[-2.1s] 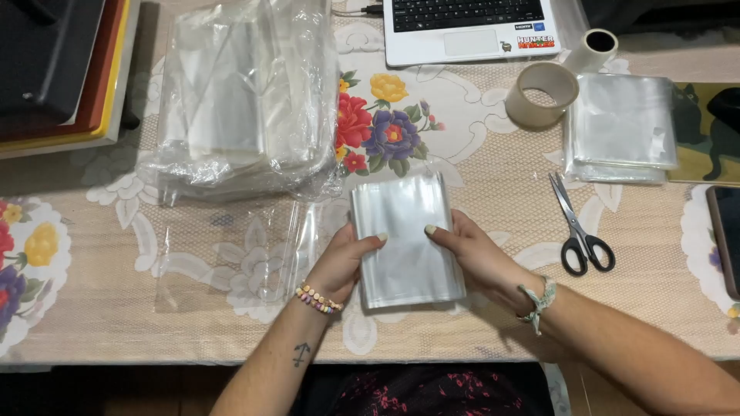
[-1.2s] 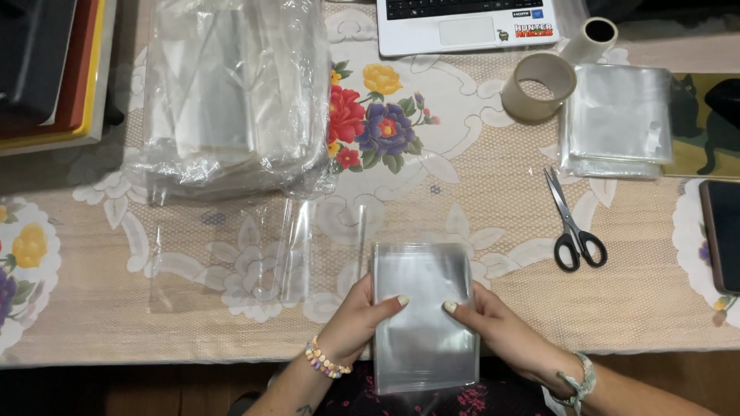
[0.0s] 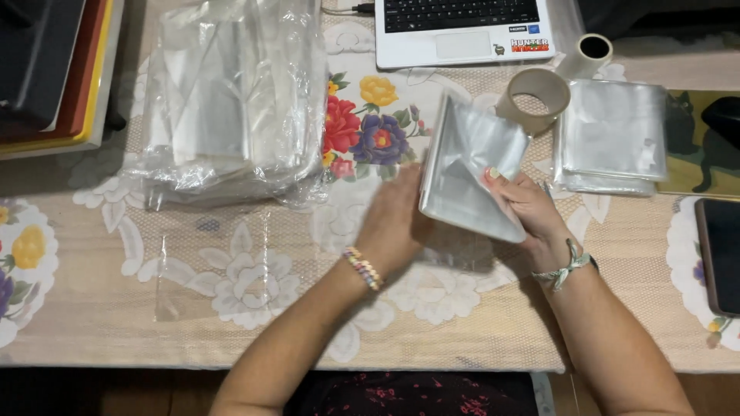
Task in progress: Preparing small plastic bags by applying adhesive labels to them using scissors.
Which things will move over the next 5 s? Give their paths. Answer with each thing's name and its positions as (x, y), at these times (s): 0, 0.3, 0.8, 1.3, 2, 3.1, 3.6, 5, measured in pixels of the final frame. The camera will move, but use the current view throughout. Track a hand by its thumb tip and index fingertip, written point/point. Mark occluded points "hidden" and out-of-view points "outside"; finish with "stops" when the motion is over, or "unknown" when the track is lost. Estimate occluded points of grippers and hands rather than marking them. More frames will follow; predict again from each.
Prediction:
stack of small clear plastic bags: (474, 168) (454, 199) (443, 207) (446, 201) (444, 200) (452, 203) (449, 203) (437, 195)
single larger clear plastic bag: (237, 263) (237, 263) (264, 261) (335, 261) (217, 271) (215, 289) stops
left hand: (450, 221)/(434, 181) (354, 215)/(326, 200) (363, 199)/(357, 203) (378, 244)/(361, 208) (225, 276)/(204, 229) (448, 193)/(452, 186) (438, 201)/(411, 157) (409, 184)/(411, 182)
right hand: (489, 174)/(477, 168) (465, 193)/(460, 186) (460, 200)/(457, 195) (465, 197)/(460, 187) (468, 191)/(458, 189) (465, 195)/(459, 184) (470, 179)/(460, 180) (467, 179)/(467, 163)

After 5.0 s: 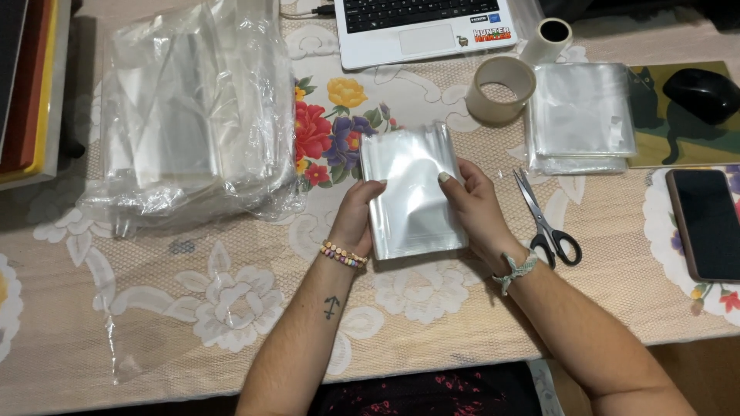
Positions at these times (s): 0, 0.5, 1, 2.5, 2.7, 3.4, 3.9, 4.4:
stack of small clear plastic bags: (413, 193) (417, 175) (424, 174) (420, 170) (419, 170) (403, 178) (420, 176) (429, 207)
left hand: (383, 184)/(385, 182) (394, 187)/(390, 192) (409, 192)/(414, 183) (410, 191)/(409, 175) (409, 185)/(411, 171) (410, 187)/(413, 170) (406, 194)/(403, 170) (386, 210)/(396, 198)
right hand: (440, 174)/(439, 158) (449, 191)/(453, 161) (442, 182)/(459, 141) (443, 184)/(443, 153) (446, 185)/(445, 161) (416, 176)/(420, 163) (418, 157)/(419, 153) (461, 205)/(446, 197)

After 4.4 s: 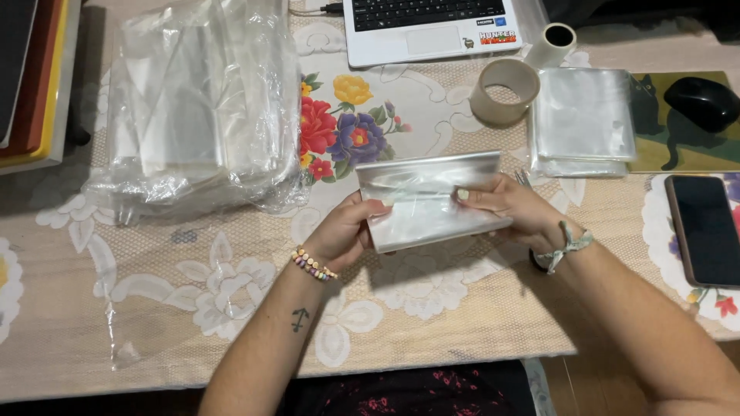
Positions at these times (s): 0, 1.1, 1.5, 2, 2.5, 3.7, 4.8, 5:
stack of small clear plastic bags: (432, 201) (415, 226) (466, 189) (476, 170) (503, 155) (481, 164) (476, 166) (475, 177)
single larger clear plastic bag: (188, 303) (191, 295) (280, 273) (297, 255) (400, 177) (392, 180) (386, 179) (388, 176)
left hand: (391, 203)/(401, 191) (234, 292)/(211, 259) (337, 271)/(336, 258) (278, 249)/(273, 246) (397, 161)/(411, 139) (429, 242)/(424, 231) (422, 240)/(429, 234) (419, 243)/(415, 233)
right hand: (465, 200)/(450, 192) (443, 219)/(429, 213) (506, 192)/(507, 186) (520, 164)/(517, 173) (550, 158)/(543, 165) (515, 168)/(521, 165) (510, 170)/(515, 164) (515, 176)/(520, 176)

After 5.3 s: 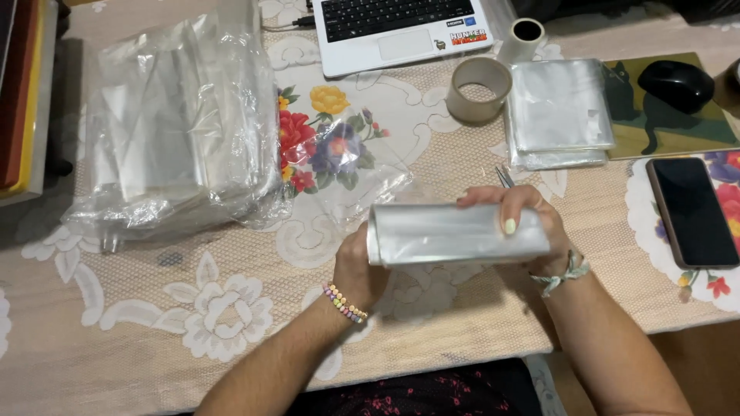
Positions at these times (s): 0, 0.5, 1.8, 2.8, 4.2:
stack of small clear plastic bags: (457, 233) (466, 266) (396, 216) (361, 197) (345, 202)
single larger clear plastic bag: (361, 179) (363, 179) (365, 177) (348, 183) (361, 212)
left hand: (386, 238)/(384, 237) (388, 237)/(384, 203) (373, 238)/(394, 201) (397, 243)/(411, 219) (436, 300)/(449, 266)
right hand: (508, 231)/(510, 230) (508, 272)/(513, 279) (419, 241)/(403, 214) (400, 219)/(390, 205) (364, 205)/(369, 201)

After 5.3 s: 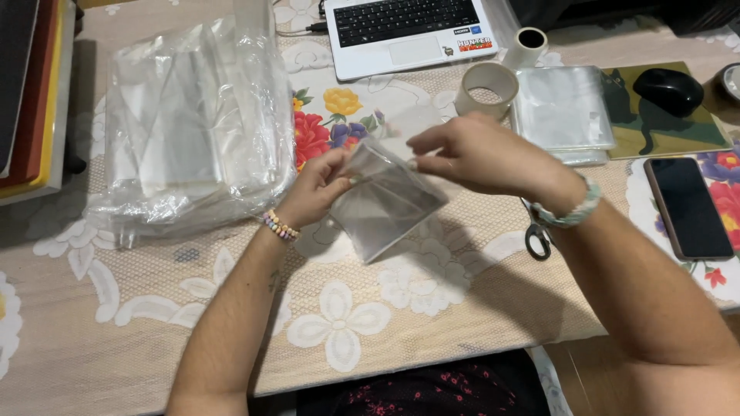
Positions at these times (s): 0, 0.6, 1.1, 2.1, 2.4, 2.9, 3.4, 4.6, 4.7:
stack of small clear plastic bags: (386, 199) (373, 180) (383, 184) (380, 187) (378, 186) (390, 188) (393, 191) (390, 185) (390, 183)
single larger clear plastic bag: (393, 185) (372, 165) (382, 163) (379, 166) (377, 166) (393, 171) (398, 174) (392, 166) (392, 165)
left hand: (359, 186)/(362, 172) (365, 187)/(338, 156) (331, 126)/(337, 121) (343, 130)/(334, 119) (351, 141)/(344, 130) (381, 126)/(374, 144) (397, 122)/(390, 107) (369, 90)/(358, 123) (369, 90)/(357, 113)
right hand: (414, 164)/(407, 159) (397, 136)/(398, 124) (426, 112)/(420, 90) (436, 133)/(423, 139) (420, 122)/(423, 122) (428, 142)/(411, 128) (437, 137)/(419, 130) (411, 125)/(417, 56) (402, 133)/(412, 73)

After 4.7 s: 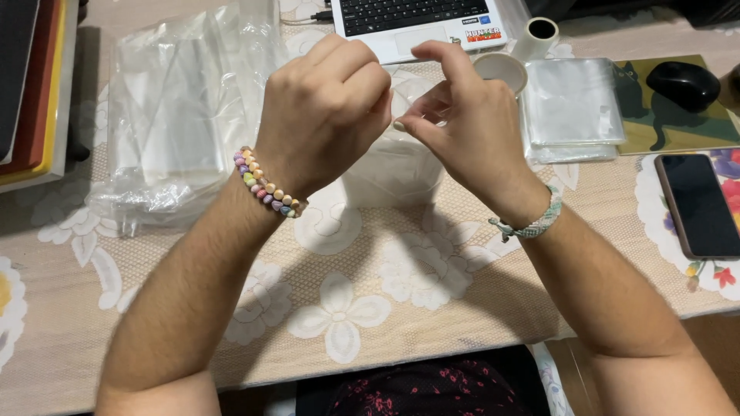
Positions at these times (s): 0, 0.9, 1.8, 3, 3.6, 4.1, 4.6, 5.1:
stack of small clear plastic bags: (392, 173) (396, 177) (391, 173) (382, 175) (398, 182) (387, 186) (389, 194) (394, 260)
single larger clear plastic bag: (394, 155) (401, 165) (391, 154) (381, 157) (395, 168) (391, 171) (391, 176) (392, 251)
left hand: (371, 76)/(359, 99) (412, 98)/(408, 84) (392, 74)/(387, 88) (375, 123)/(373, 52) (360, 180)/(338, 182) (346, 147)/(332, 146) (331, 150)/(319, 147) (276, 293)/(319, 158)
right hand: (405, 122)/(417, 60) (414, 115)/(421, 60) (407, 123)/(421, 56) (390, 101)/(397, 99) (404, 116)/(409, 110) (429, 253)/(431, 122) (463, 151)/(466, 152) (470, 209)/(467, 212)

